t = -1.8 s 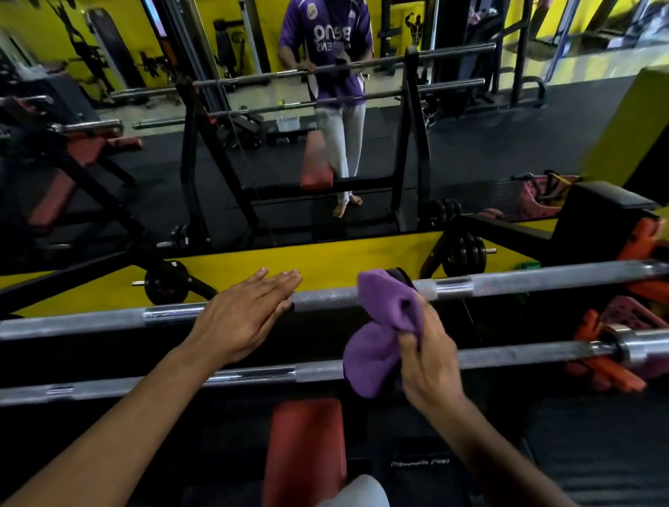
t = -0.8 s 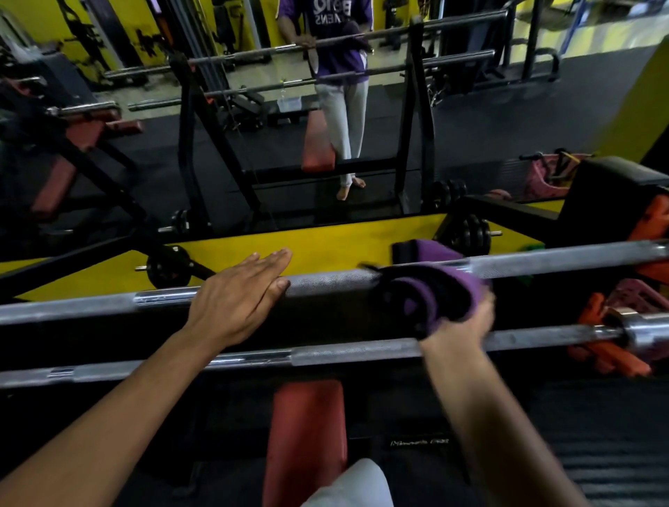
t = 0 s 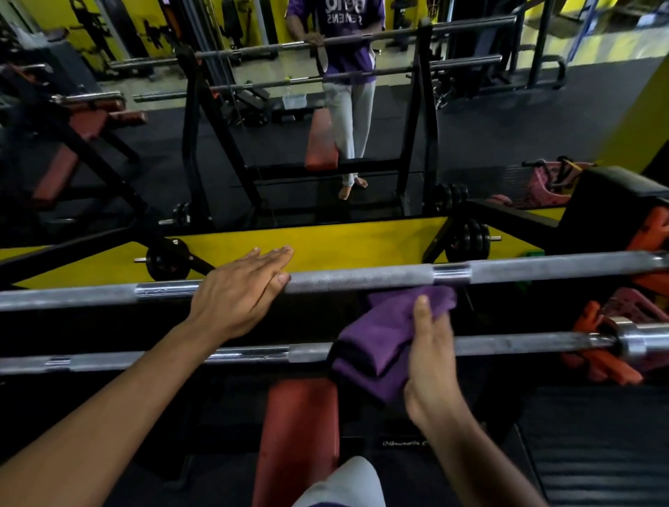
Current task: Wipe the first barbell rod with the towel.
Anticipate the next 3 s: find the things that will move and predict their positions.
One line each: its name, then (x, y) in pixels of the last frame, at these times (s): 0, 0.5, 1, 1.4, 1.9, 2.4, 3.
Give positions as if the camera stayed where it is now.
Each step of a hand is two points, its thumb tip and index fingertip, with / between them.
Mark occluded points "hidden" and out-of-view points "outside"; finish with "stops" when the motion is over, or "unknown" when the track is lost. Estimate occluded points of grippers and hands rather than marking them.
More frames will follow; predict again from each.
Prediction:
purple towel with black trim: (385, 340) (333, 277) (285, 296) (153, 305) (272, 296) (255, 301) (268, 297)
left hand: (283, 273)/(286, 249) (183, 255)/(194, 248) (155, 257)/(169, 253) (98, 265)/(111, 270) (102, 268)/(98, 263) (105, 269)/(90, 262) (95, 275)/(92, 263)
right hand: (409, 300)/(403, 293) (323, 274)/(334, 246) (259, 305)/(270, 262) (143, 312)/(150, 270) (269, 314)/(263, 269) (247, 312)/(239, 265) (281, 316)/(256, 263)

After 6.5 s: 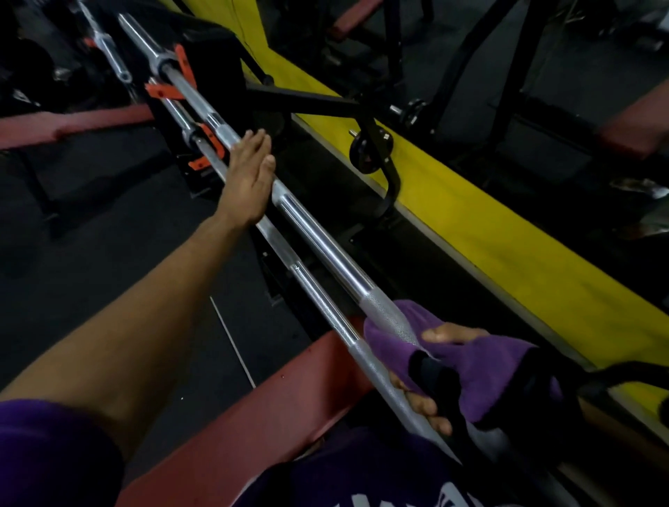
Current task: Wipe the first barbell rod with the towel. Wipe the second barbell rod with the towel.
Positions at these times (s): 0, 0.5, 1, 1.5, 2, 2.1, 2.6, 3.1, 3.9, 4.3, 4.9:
purple towel with black trim: hidden hidden (484, 364) (270, 427) outside outside hidden outside outside outside outside
left hand: (269, 158)/(264, 141) (268, 157)/(265, 139) (271, 157)/(266, 137) (231, 401)/(249, 363) outside outside unknown

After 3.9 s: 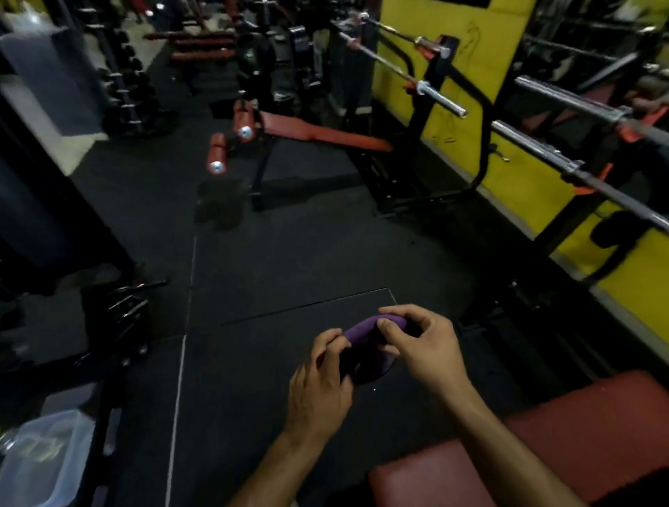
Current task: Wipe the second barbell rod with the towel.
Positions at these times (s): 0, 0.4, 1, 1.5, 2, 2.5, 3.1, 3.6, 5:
purple towel with black trim: (369, 347) (401, 253) (579, 243) (655, 238) outside outside outside outside outside
left hand: (357, 374)/(346, 339) (385, 275)/(387, 249) (563, 243)/(593, 223) outside outside outside outside outside outside
right hand: (384, 320)/(382, 310) (432, 235)/(435, 228) (618, 228)/(616, 244) outside outside outside outside outside outside

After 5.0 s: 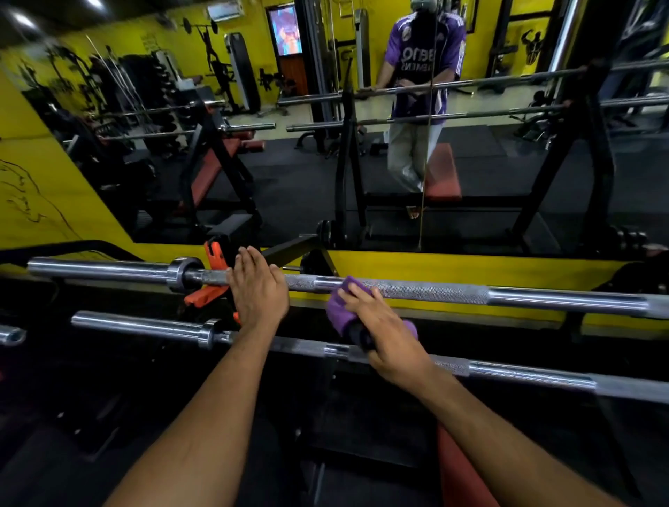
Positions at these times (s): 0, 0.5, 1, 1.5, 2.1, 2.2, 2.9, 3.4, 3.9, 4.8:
purple towel with black trim: (358, 314) (456, 309) (343, 310) (443, 306) (411, 323) (443, 329) (348, 349) (340, 257) (325, 303) (343, 304)
left hand: (271, 266)/(247, 248) (281, 260)/(275, 228) (276, 263)/(274, 233) (276, 262)/(273, 232) (273, 263)/(268, 235) (272, 262)/(260, 235) (261, 270)/(235, 260) (215, 271)/(196, 249) (205, 267)/(193, 249) (201, 267)/(192, 251)
right hand: (368, 348)/(347, 301) (523, 305)/(500, 285) (391, 296)/(370, 282) (497, 303)/(472, 280) (466, 307)/(443, 296) (499, 309)/(480, 299) (379, 299)/(360, 309) (328, 279)/(323, 242) (309, 306)/(304, 268) (319, 306)/(312, 269)

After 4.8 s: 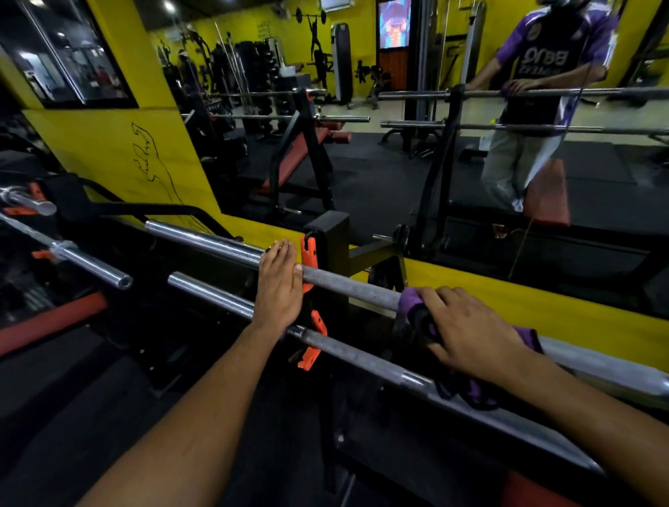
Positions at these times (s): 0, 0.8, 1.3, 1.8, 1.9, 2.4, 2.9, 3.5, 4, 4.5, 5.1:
purple towel with black trim: (444, 340) (422, 332) (336, 304) (354, 372) (365, 378) (386, 382) (417, 334) (334, 301) (363, 307) (404, 323) (306, 329)
left hand: (296, 263)/(287, 243) (294, 263)/(280, 239) (294, 264)/(281, 241) (297, 263)/(283, 240) (294, 265)/(282, 241) (271, 274)/(285, 247) (257, 268)/(276, 239) (257, 266)/(279, 244) (248, 262)/(270, 238) stops
right hand: (415, 334)/(413, 290) (403, 336)/(389, 284) (321, 300)/(315, 263) (364, 347)/(359, 319) (385, 345)/(388, 331) (432, 376)/(422, 362) (452, 332)/(445, 305) (378, 300)/(339, 275) (384, 309)/(368, 286) (427, 333)/(420, 299) (336, 300)/(336, 300)

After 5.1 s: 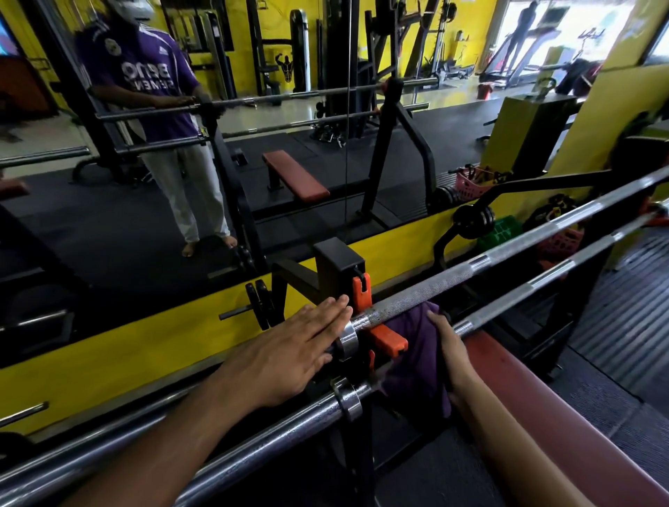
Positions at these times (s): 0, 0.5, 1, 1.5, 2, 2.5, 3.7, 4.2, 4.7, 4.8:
purple towel with black trim: (416, 361) (398, 337) (401, 343) (383, 326) (371, 309) (385, 328) (316, 393) (320, 410) (357, 373) (325, 309)
left hand: (333, 354)/(347, 302) (296, 373)/(309, 319) (295, 371)/(308, 321) (296, 369)/(307, 322) (276, 382)/(296, 337) (263, 388)/(286, 341) stops
right hand: (427, 310)/(411, 314) (348, 337)/(352, 312) (365, 376)/(365, 353) (333, 331)/(326, 307) (300, 312)/(307, 314) (318, 332)/(309, 311) (364, 347)/(352, 342) (354, 344)/(340, 343) (353, 317)/(352, 312) (302, 312)/(307, 299)

